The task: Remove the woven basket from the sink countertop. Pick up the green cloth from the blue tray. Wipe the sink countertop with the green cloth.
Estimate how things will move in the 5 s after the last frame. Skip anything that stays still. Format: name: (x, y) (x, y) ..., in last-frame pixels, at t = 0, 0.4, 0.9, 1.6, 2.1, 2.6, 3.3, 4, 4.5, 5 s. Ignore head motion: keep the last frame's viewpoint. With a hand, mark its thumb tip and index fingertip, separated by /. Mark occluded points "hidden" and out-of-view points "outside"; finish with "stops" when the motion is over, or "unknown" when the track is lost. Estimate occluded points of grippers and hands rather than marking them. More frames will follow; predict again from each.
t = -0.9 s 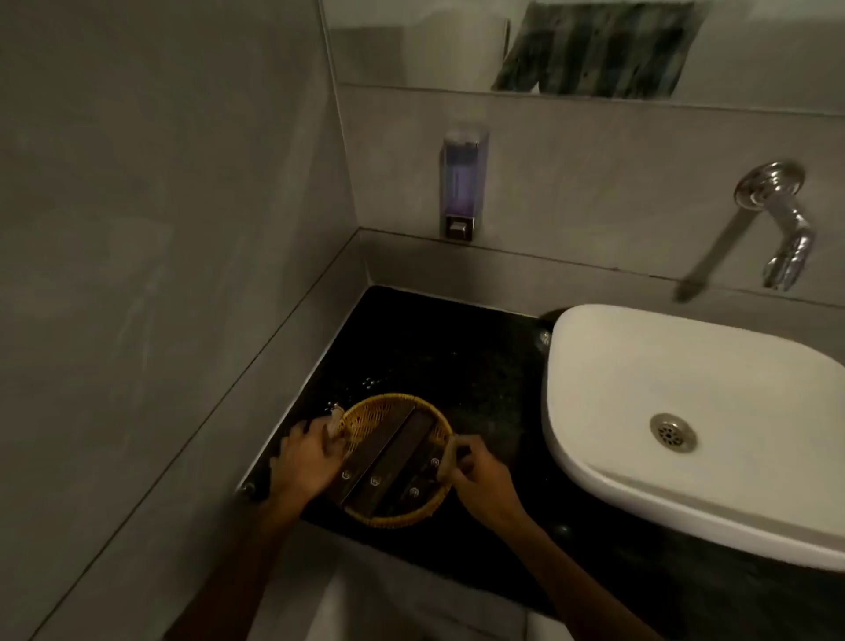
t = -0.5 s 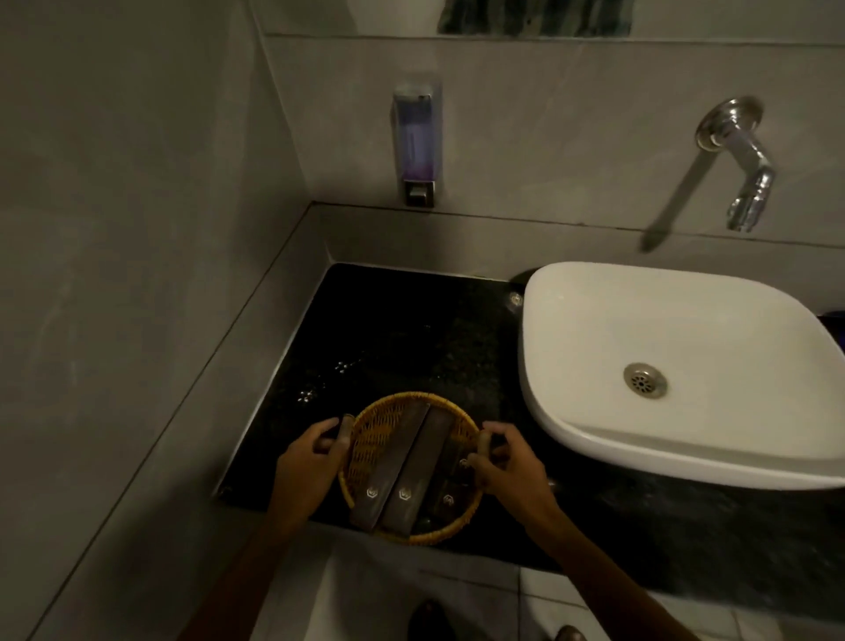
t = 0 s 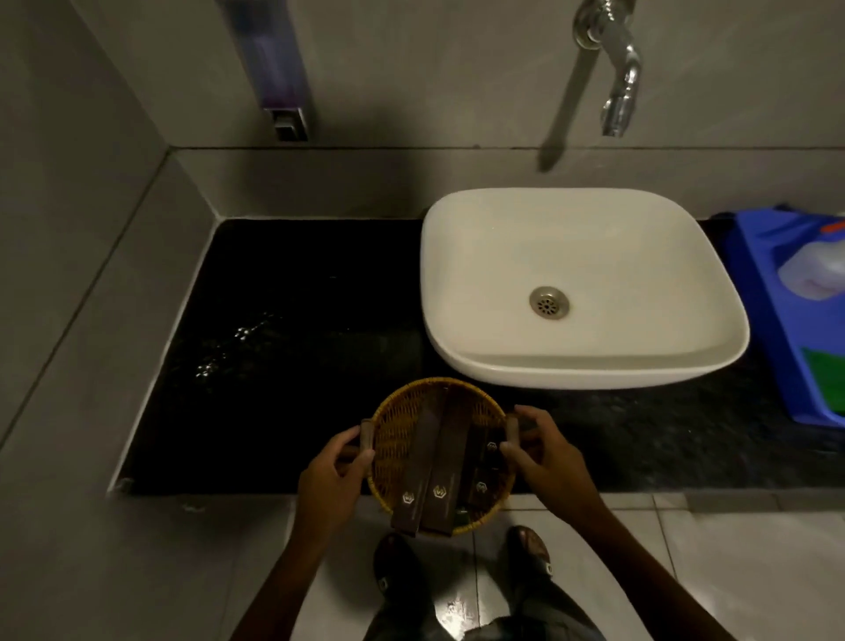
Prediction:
folded green cloth: (828, 378) (828, 378) (821, 383) outside (460, 380) (210, 433) (248, 332) (282, 291) (283, 344) (291, 355)
left hand: (366, 454)/(354, 426) (566, 370)/(556, 343) outside (818, 345)/(819, 327) (418, 376)/(409, 352) (160, 430)/(143, 407) (251, 328)/(225, 306) (287, 291)/(273, 276) (207, 365)/(195, 344) (208, 362)/(201, 344)
right hand: (503, 444)/(511, 410) (685, 402)/(685, 391) outside outside (471, 366)/(462, 353) (229, 410)/(251, 374) (292, 392)/(322, 368) (291, 390)/(317, 367) (243, 362)/(257, 325) (260, 366)/(272, 333)

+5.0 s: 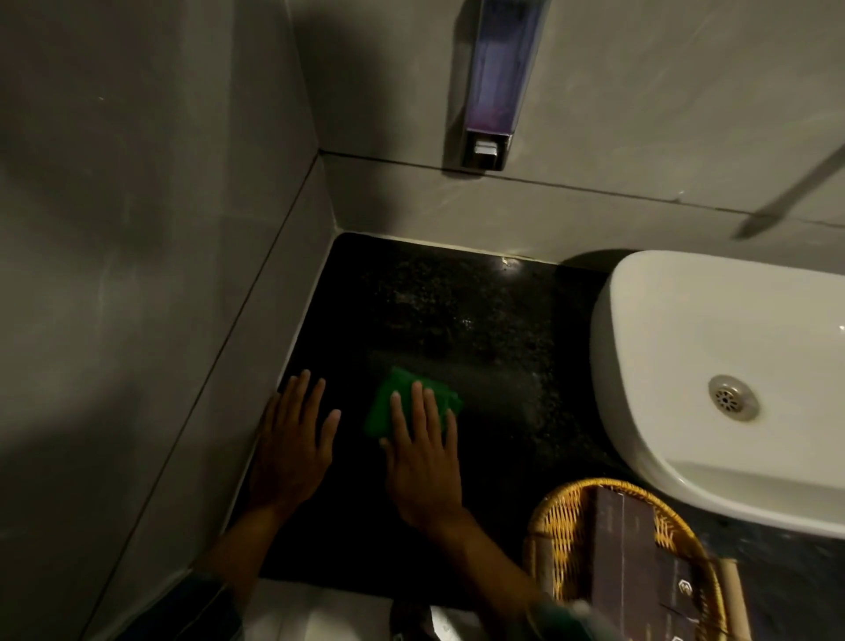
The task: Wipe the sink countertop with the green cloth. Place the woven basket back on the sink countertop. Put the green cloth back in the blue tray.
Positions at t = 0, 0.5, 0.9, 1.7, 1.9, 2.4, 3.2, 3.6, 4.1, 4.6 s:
round woven basket with toiletries: (627, 568) (627, 568) (627, 568) (627, 568) (627, 568) (627, 568) (439, 512) (385, 491) (411, 496) (504, 539)
folded green cloth: (411, 404) (417, 384) (533, 337) (514, 393) (442, 351) (434, 344) (434, 344) (434, 344) (446, 344) (703, 404)
left hand: (336, 412)/(319, 382) (332, 410)/(315, 384) (334, 413)/(316, 380) (340, 415)/(320, 381) (341, 415)/(319, 381) (475, 491)/(468, 463) (350, 460)/(344, 431) (307, 458)/(298, 427) (330, 462)/(318, 428) (753, 449)/(725, 391)
right hand: (395, 426)/(408, 385) (386, 415)/(407, 377) (509, 354)/(538, 333) (470, 406)/(501, 380) (422, 378)/(429, 343) (699, 528)/(691, 527) (514, 485)/(515, 454) (459, 396)/(473, 381) (446, 353)/(465, 334) (794, 400)/(804, 374)

